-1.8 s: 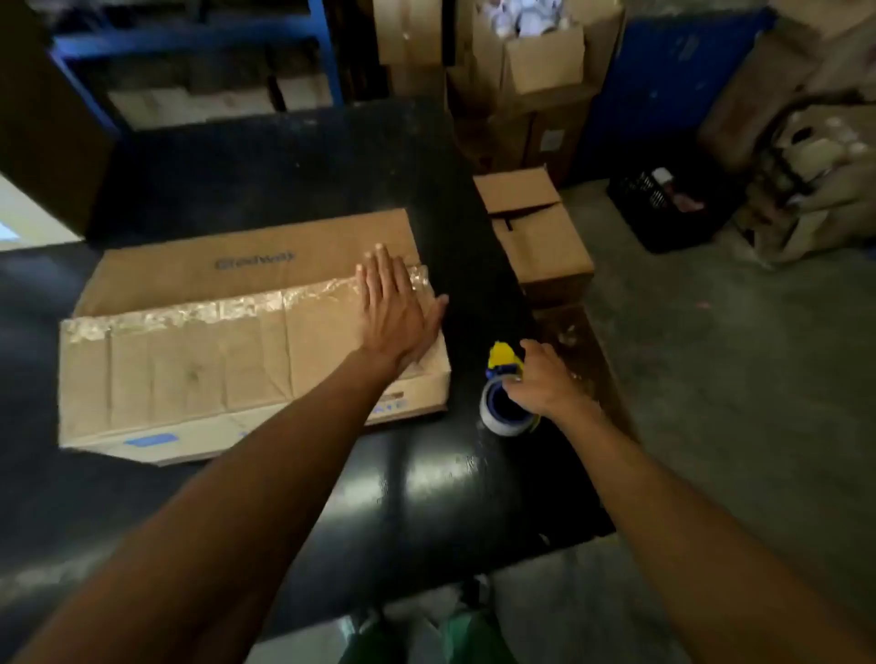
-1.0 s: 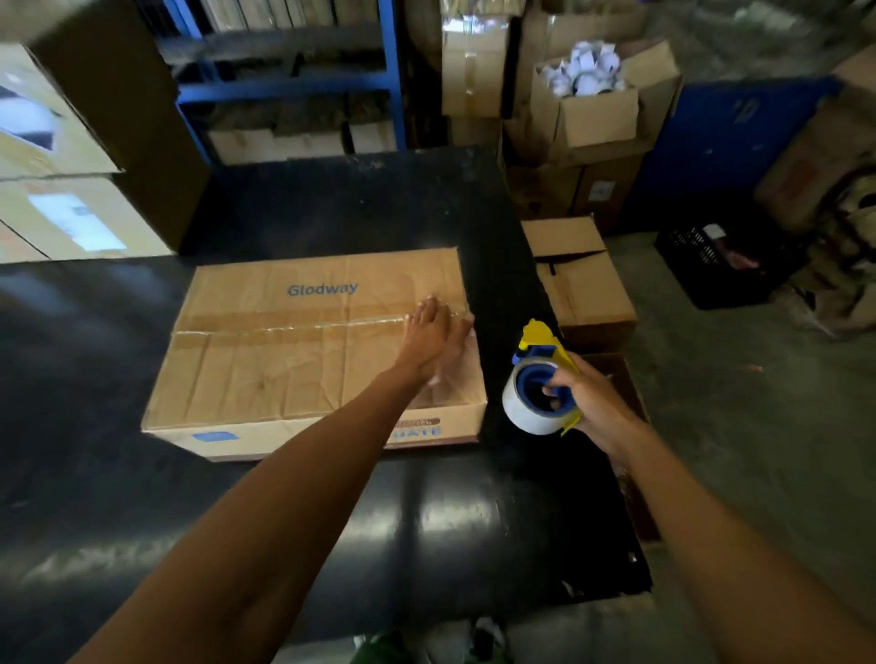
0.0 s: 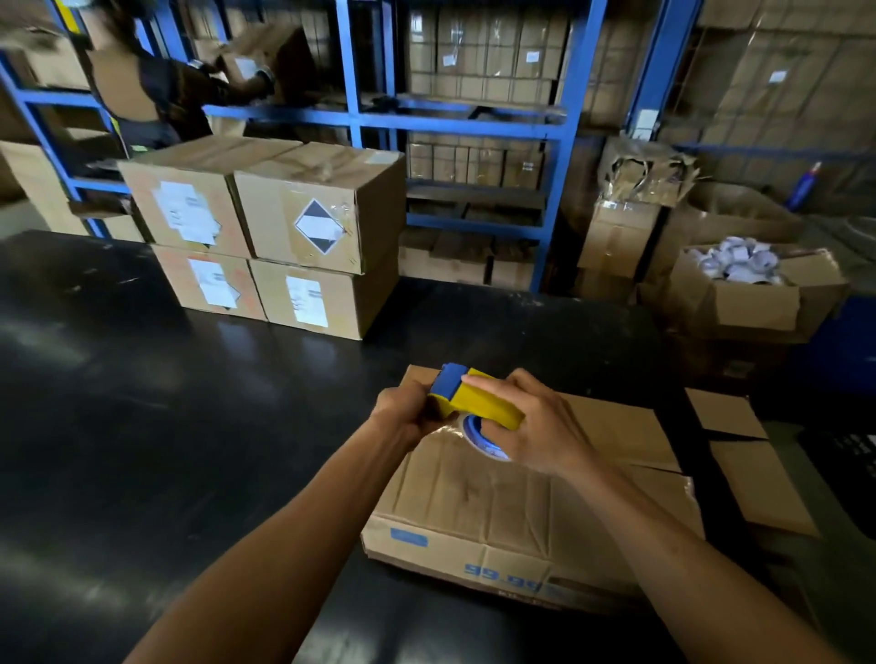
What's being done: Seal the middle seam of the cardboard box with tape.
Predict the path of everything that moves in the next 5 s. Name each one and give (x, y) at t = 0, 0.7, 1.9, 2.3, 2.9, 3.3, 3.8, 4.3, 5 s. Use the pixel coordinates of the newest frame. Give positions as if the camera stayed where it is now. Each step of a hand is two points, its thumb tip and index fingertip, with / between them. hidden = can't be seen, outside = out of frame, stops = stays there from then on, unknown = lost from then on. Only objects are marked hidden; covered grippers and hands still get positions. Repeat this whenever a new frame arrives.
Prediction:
Glodway cardboard box: (534, 490) (534, 490) (521, 480) (518, 479) (523, 478) (526, 482) (532, 483) (535, 485) (540, 483)
yellow and blue tape dispenser: (476, 407) (483, 427) (482, 431) (484, 431) (553, 445) (559, 449) (642, 465) (644, 466) (727, 482)
left hand: (435, 392)/(443, 393) (371, 407)/(386, 406) (411, 444)/(403, 409) (415, 446)/(403, 409) (515, 474)/(494, 436) (541, 488)/(509, 443) (553, 495)/(517, 438) (632, 515)/(578, 448) (727, 554)/(650, 464)
right hand: (485, 423)/(471, 372) (479, 444)/(471, 408) (480, 447)/(468, 415) (479, 444)/(468, 418) (548, 462)/(532, 433) (551, 460)/(534, 431) (635, 475)/(609, 445) (638, 474)/(611, 444) (718, 493)/(685, 462)

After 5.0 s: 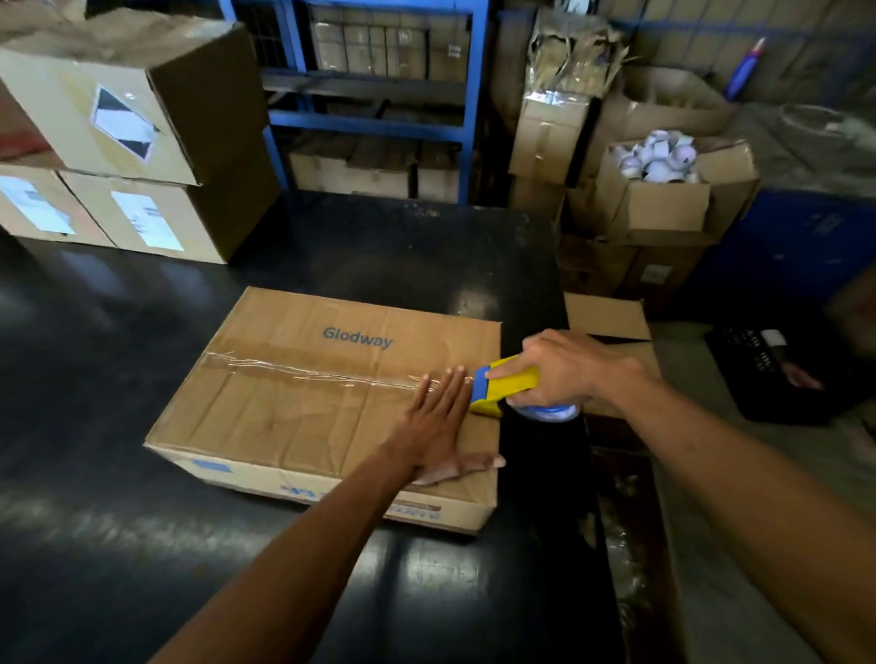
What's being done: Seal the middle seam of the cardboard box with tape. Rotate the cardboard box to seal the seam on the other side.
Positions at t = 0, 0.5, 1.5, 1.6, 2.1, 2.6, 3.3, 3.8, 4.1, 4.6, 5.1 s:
Glodway cardboard box: (335, 404) (341, 399) (382, 402) (394, 405) (374, 416) (335, 433) (335, 433) (335, 433) (335, 433) (335, 433) (346, 429)
yellow and blue tape dispenser: (517, 389) (554, 406) (539, 380) (518, 389) (468, 465) (395, 498) (293, 576) (307, 554) (318, 535) (320, 531) (305, 533)
left hand: (502, 457)/(467, 376) (499, 457)/(468, 375) (458, 484)/(460, 403) (432, 508)/(453, 427) (392, 533)/(419, 455) (333, 457)/(374, 472) (281, 514)/(293, 497) (220, 505)/(224, 500) (228, 504)/(226, 499) (227, 528)/(170, 478) (260, 528)/(283, 480)
right hand: (504, 400)/(485, 372) (544, 421)/(526, 389) (528, 380)/(536, 337) (504, 388)/(515, 342) (450, 462)/(470, 412) (384, 509)/(408, 443) (287, 612)/(290, 521) (292, 609)/(299, 535) (310, 584)/(300, 514) (318, 596)/(308, 528) (297, 573)/(284, 513)

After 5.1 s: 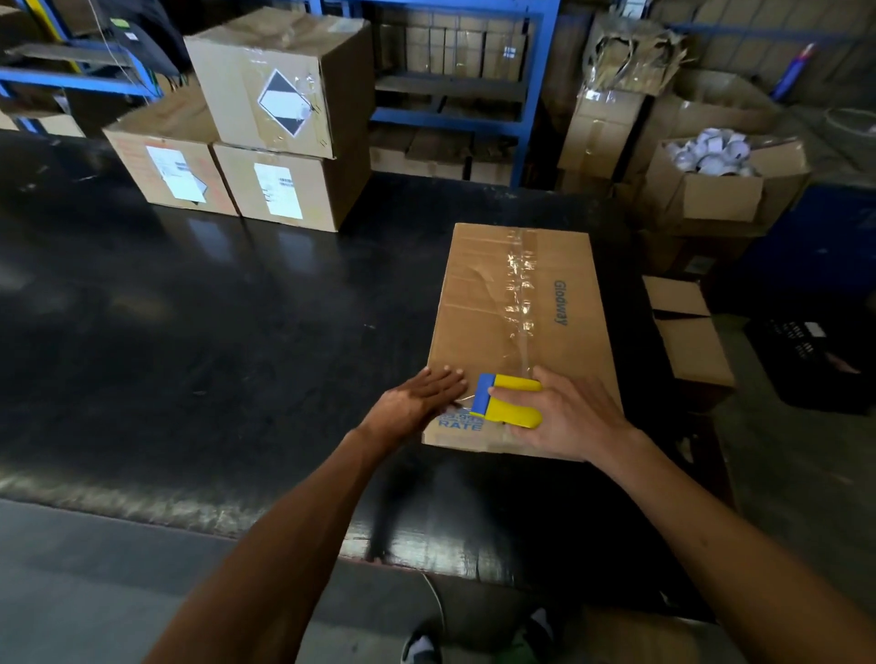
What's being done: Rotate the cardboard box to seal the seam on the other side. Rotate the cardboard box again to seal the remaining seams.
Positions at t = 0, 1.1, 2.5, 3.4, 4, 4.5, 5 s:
Glodway cardboard box: (520, 337) (508, 330) (535, 330) (550, 336) (542, 334) (545, 339) (507, 331)
yellow and blue tape dispenser: (509, 403) (564, 412) (656, 419) (678, 433) (700, 398) (626, 330) (625, 325)
left hand: (450, 412)/(459, 380) (509, 409)/(517, 374) (561, 421)/(575, 378) (610, 432)/(617, 387) (623, 383)/(575, 350) (527, 418)/(494, 336) (443, 378)/(460, 310)
right hand: (507, 430)/(488, 390) (570, 453)/(552, 407) (668, 448)/(643, 406) (694, 474)/(669, 436) (696, 432)/(690, 387) (615, 329)/(627, 299) (613, 314)/(637, 292)

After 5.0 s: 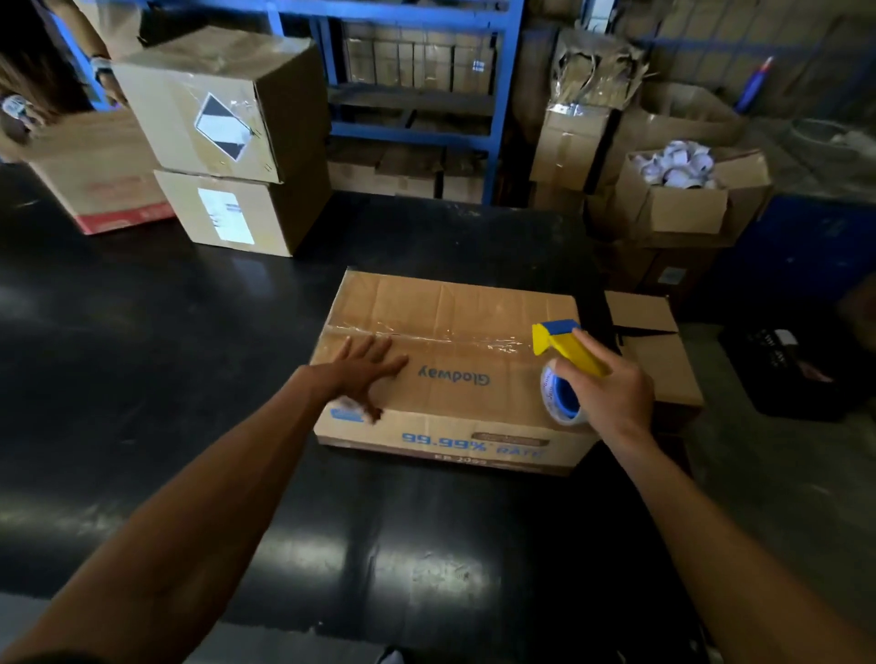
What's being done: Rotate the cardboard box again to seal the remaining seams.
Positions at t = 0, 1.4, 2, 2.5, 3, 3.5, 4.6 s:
yellow and blue tape dispenser: (567, 367) (582, 386) (543, 377) (507, 384) (430, 407) (467, 453) (464, 455)
left hand: (384, 423)/(404, 347) (425, 476)/(462, 386) (460, 455)/(478, 404) (410, 322)/(449, 351) (393, 377)/(393, 367) (335, 426)/(323, 409) (380, 458)/(406, 407)
right hand: (553, 356)/(579, 330) (574, 370)/(597, 348) (535, 361)/(555, 337) (499, 397)/(517, 348) (425, 432)/(423, 376) (473, 484)/(455, 433) (473, 506)/(453, 456)

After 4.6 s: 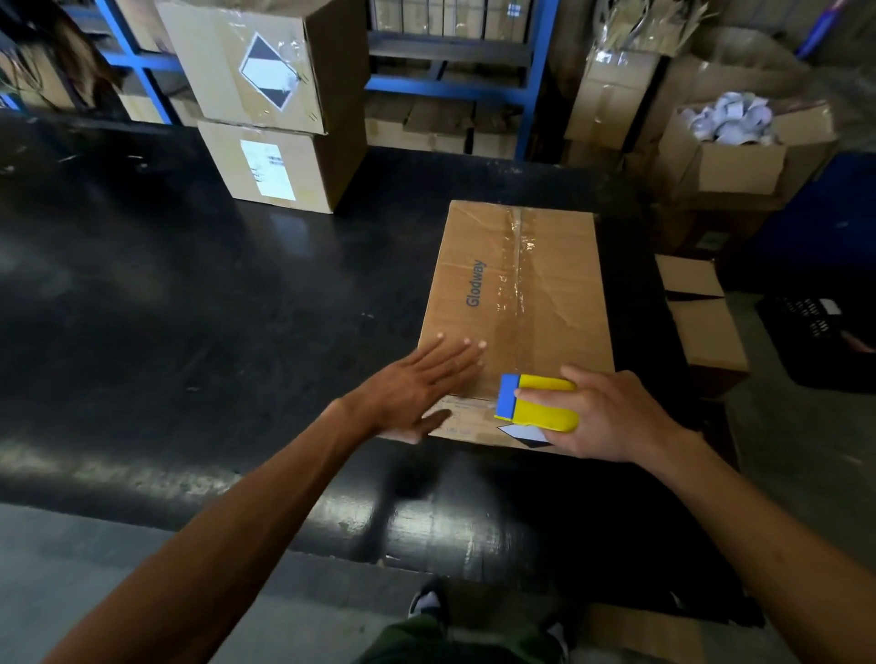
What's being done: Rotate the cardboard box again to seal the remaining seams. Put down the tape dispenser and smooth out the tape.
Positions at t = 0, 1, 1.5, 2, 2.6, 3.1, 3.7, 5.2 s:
Glodway cardboard box: (517, 322) (524, 324) (533, 321) (545, 327) (547, 326) (547, 323) (544, 318) (517, 319)
yellow and blue tape dispenser: (538, 403) (634, 417) (650, 417) (726, 425) (685, 422) (681, 451) (681, 459) (692, 449)
left hand: (448, 406)/(476, 356) (459, 410)/(468, 362) (546, 412)/(558, 373) (545, 410)/(557, 370) (547, 405)/(558, 367) (552, 406)/(560, 365) (549, 407)/(560, 366) (472, 396)/(469, 353)
right hand: (548, 451)/(525, 404) (633, 453)/(608, 410) (645, 460)/(614, 417) (718, 460)/(686, 417) (666, 468)/(648, 432) (677, 435)/(680, 438) (670, 430)/(688, 420) (549, 405)/(554, 381)

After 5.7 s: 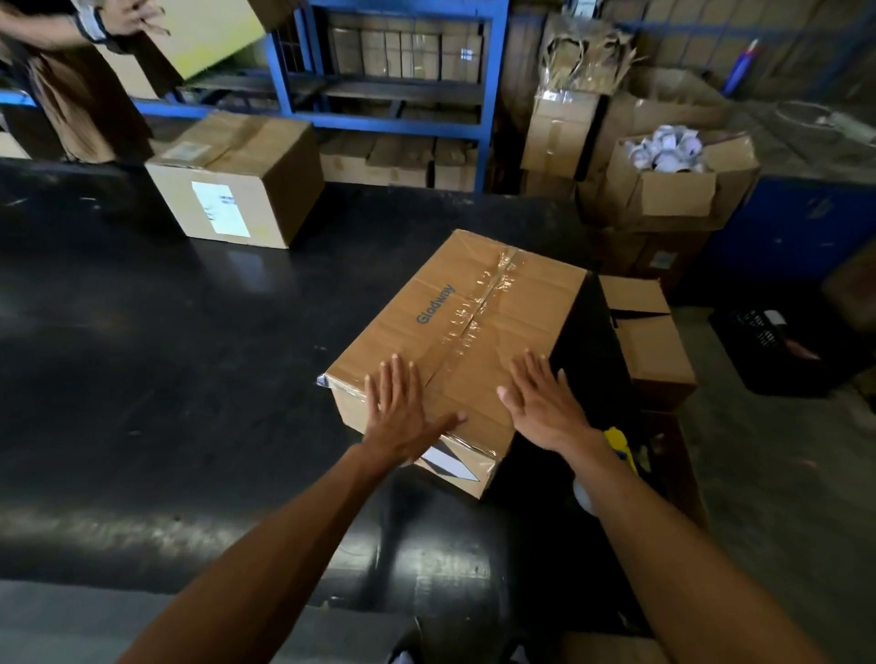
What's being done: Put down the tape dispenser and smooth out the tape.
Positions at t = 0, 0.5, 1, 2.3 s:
Glodway cardboard box: (458, 353) (457, 354) (437, 356) (434, 340)
left hand: (466, 411)/(410, 360) (447, 412)/(403, 354) (381, 421)/(372, 346) (388, 386)/(380, 338)
right hand: (504, 383)/(515, 354) (473, 390)/(496, 353) (467, 401)/(489, 360) (477, 391)/(495, 351)

